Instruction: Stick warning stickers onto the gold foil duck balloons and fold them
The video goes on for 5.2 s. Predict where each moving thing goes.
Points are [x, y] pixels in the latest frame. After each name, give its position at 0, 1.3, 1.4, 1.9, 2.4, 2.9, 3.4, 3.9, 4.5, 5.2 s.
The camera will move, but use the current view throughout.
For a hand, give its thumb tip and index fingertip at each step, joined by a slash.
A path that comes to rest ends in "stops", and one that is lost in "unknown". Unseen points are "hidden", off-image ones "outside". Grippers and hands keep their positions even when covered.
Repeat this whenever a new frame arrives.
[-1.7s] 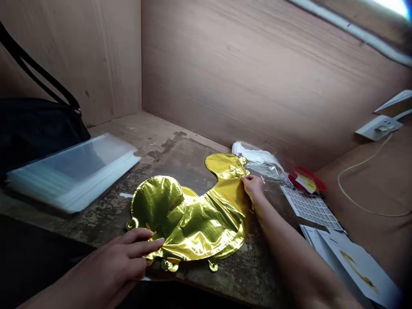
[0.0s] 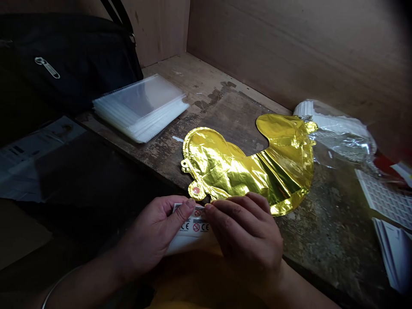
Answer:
warning sticker sheet: [194, 228] [192, 226] [192, 226] [192, 228] [191, 229] [193, 226] [192, 229] [199, 225] [194, 214] [194, 213]
left hand: [202, 202]/[199, 224] [199, 200]/[200, 221] [199, 200]/[201, 219] [199, 200]/[200, 221] [200, 200]/[201, 219] [200, 208]/[208, 217] [199, 210]/[203, 226] [192, 205]/[203, 213] [185, 207]/[197, 211] [186, 208]/[197, 210]
right hand: [212, 215]/[205, 211] [211, 210]/[207, 199] [213, 211]/[206, 205] [215, 222]/[203, 222] [215, 221]/[202, 217] [213, 212]/[202, 211] [216, 217]/[203, 218] [231, 211]/[223, 214] [213, 177]/[215, 185] [205, 178]/[209, 188]

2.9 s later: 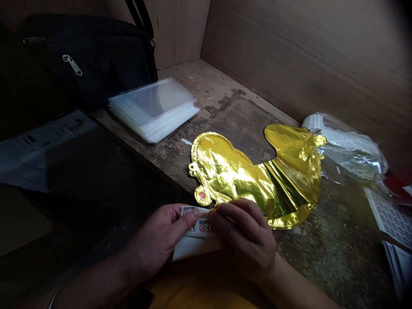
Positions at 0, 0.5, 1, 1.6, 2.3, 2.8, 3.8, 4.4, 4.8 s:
gold foil duck balloon: [259, 180] [259, 180] [259, 180] [258, 177] [256, 176] [257, 177] [261, 181] [267, 175] [265, 173]
warning sticker sheet: [200, 232] [199, 235] [205, 232] [199, 219] [199, 218] [199, 219] [197, 223] [212, 226] [209, 223]
left hand: [208, 213]/[215, 224] [207, 216]/[209, 233] [200, 209]/[209, 219] [191, 211]/[202, 216] [192, 212]/[202, 215] [192, 212]/[203, 215] [177, 214]/[189, 217] [194, 211]/[203, 215] [207, 218]/[205, 222]
right hand: [221, 219]/[210, 217] [225, 225]/[212, 225] [241, 220]/[233, 223] [222, 183]/[222, 192] [213, 183]/[216, 193] [210, 185]/[212, 193] [210, 203]/[204, 192] [225, 172]/[232, 189] [227, 181]/[228, 175]

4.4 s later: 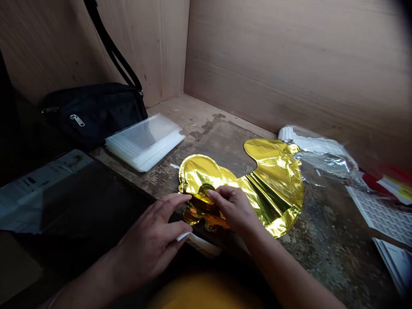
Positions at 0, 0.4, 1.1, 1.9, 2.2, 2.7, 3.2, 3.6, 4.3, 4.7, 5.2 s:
warning sticker sheet: [198, 244] [198, 242] [200, 239] [209, 257] [207, 257] [201, 249] [197, 246] [201, 252] [193, 241] stops
left hand: [181, 232]/[190, 234] [196, 238]/[194, 242] [194, 229]/[198, 239] [204, 240]/[200, 246] [207, 241]/[203, 252] [207, 240]/[204, 251] [205, 244]/[202, 244] [181, 244]/[191, 252] [179, 236]/[188, 246] stops
right hand: [207, 191]/[215, 206] [210, 199]/[211, 193] [292, 151]/[295, 150] [228, 251]/[243, 261] [224, 240]/[220, 231] [211, 242]/[203, 242] [210, 243]/[202, 249] [217, 199]/[221, 202] [197, 205]/[201, 211] [197, 205]/[200, 212] [201, 204]/[208, 201]

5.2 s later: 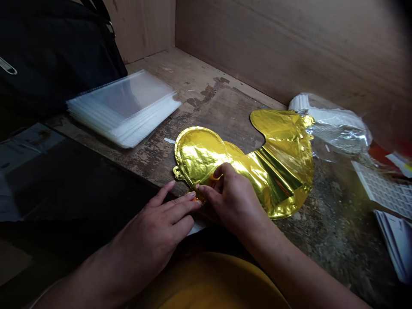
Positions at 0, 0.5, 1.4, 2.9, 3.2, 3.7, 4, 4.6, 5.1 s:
gold foil duck balloon: [248, 170] [252, 170] [253, 169] [241, 172] [258, 172] stops
warning sticker sheet: [196, 228] [188, 233] [198, 236] hidden [231, 251] [257, 253] [278, 266] outside [305, 307]
left hand: [180, 224]/[193, 232] [166, 227]/[181, 235] [169, 229]/[185, 236] [185, 212]/[189, 218] [204, 229]/[201, 238] [230, 227]/[205, 200] [229, 228]/[209, 200] [296, 303]/[316, 285] [300, 306]/outside
right hand: [205, 185]/[213, 181] [203, 211]/[193, 197] [198, 194]/[198, 200] [300, 129]/[303, 129] [323, 139]/[311, 145] [364, 244]/[327, 230] [356, 273]/[341, 233] outside/[358, 301] outside/[318, 296]

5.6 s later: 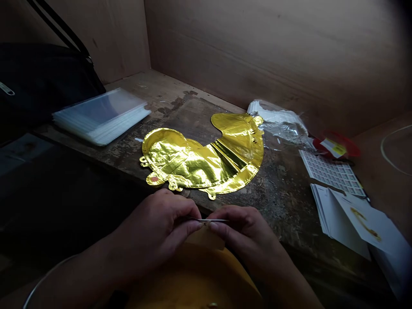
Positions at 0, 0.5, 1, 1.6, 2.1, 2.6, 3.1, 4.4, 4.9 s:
warning sticker sheet: [206, 229] [184, 219] [183, 218] [189, 223] [178, 225] [169, 214] [171, 208] [159, 225] [160, 221]
left hand: [202, 221]/[199, 231] [140, 207]/[139, 202] [153, 208]/[141, 217] [177, 217]/[182, 208] [156, 217]/[154, 225] [118, 181]/[122, 184] [168, 199]/[163, 211] [176, 201]/[176, 212] [174, 199]/[174, 211]
right hand: [207, 224]/[203, 225] [218, 214]/[215, 220] [218, 216]/[217, 228] [209, 214]/[206, 225] [202, 210]/[202, 222] [196, 203]/[197, 214] [188, 201]/[187, 198] [185, 207]/[175, 206] [188, 202]/[178, 198]

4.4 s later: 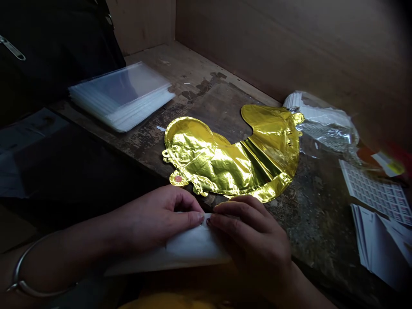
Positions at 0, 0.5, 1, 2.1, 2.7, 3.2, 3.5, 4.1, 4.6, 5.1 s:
warning sticker sheet: [190, 245] [190, 238] [120, 202] [119, 191] [118, 192] [116, 194] [93, 194] [104, 181] [129, 175] [131, 169]
left hand: [210, 217]/[206, 227] [208, 214]/[203, 224] [183, 207]/[189, 212] [173, 200]/[176, 203] [174, 200]/[176, 203] [171, 203]/[174, 207] [151, 199]/[160, 203] [162, 189]/[168, 193] [176, 196]/[183, 195] [180, 197]/[182, 197]
right hand: [219, 225]/[211, 225] [222, 218]/[212, 213] [232, 187]/[232, 188] [185, 167]/[188, 176] [185, 171]/[192, 175] [200, 163]/[191, 159] [180, 188]/[178, 176] [185, 156]/[206, 168] [188, 144]/[199, 155] [214, 132]/[213, 145]

